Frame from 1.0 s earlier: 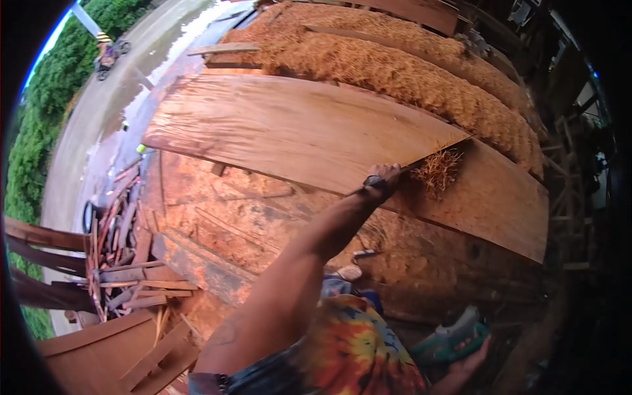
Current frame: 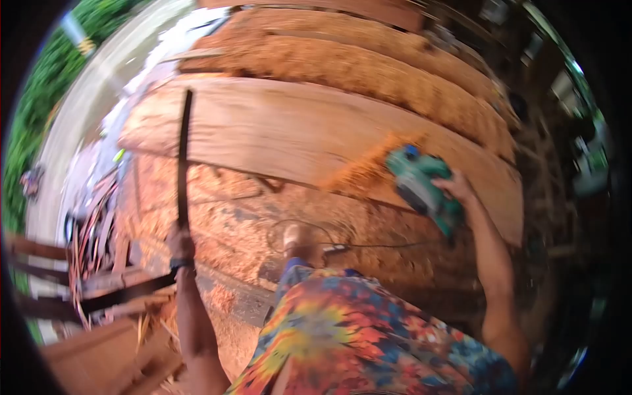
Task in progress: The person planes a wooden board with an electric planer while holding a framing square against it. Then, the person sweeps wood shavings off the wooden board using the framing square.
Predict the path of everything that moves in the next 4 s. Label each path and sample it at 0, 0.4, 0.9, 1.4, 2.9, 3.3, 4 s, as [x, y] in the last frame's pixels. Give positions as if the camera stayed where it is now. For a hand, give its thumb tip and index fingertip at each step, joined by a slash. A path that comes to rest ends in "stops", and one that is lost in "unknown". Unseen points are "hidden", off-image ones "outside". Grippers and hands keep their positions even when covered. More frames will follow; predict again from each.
black metal framing square: [183, 202] [153, 140] [152, 121] [151, 123] [137, 111] [137, 115] [149, 110]
green electric planer: [423, 188] [427, 176] [432, 179] [437, 183] [443, 190] [445, 189] [447, 197]
left hand: [185, 227]/[184, 226] [148, 154]/[149, 154] [147, 129]/[146, 129] [146, 131]/[145, 129] [132, 119]/[132, 117] [131, 121]/[132, 118] [142, 119]/[145, 117]
right hand: [434, 183]/[437, 182] [447, 182]/[447, 172] [452, 187]/[454, 176] [457, 190]/[457, 181] [462, 196]/[465, 186] [462, 196]/[467, 187] [473, 205]/[478, 195]

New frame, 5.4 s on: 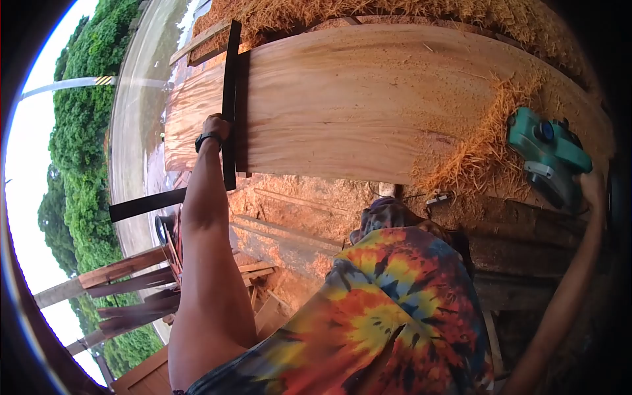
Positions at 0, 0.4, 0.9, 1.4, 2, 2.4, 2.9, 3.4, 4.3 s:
black metal framing square: [229, 111] [262, 104] [309, 100] [306, 98] [373, 90] [388, 97] [456, 106] [532, 117] [570, 143]
green electric planer: [548, 156] [545, 151] [547, 161] [552, 160] [568, 167] [590, 174] hidden hidden hidden
pile of orange wood shavings: [479, 146] [479, 146] [479, 146] [479, 146] [479, 146] [479, 146] [499, 122] [547, 137] [577, 158]
left hand: [228, 122]/[224, 120] [261, 118]/[255, 115] [307, 114]/[298, 111] [302, 116]/[296, 112] [369, 115]/[364, 108] [388, 115]/[382, 108] [458, 128]/[451, 119] [536, 148]/[525, 141] [571, 169]/[564, 163]
right hand: [579, 178]/[580, 157] [577, 169]/[578, 154] [576, 172]/[578, 164] [570, 174]/[572, 161] [578, 192]/[566, 163] [597, 198]/[593, 183] unknown

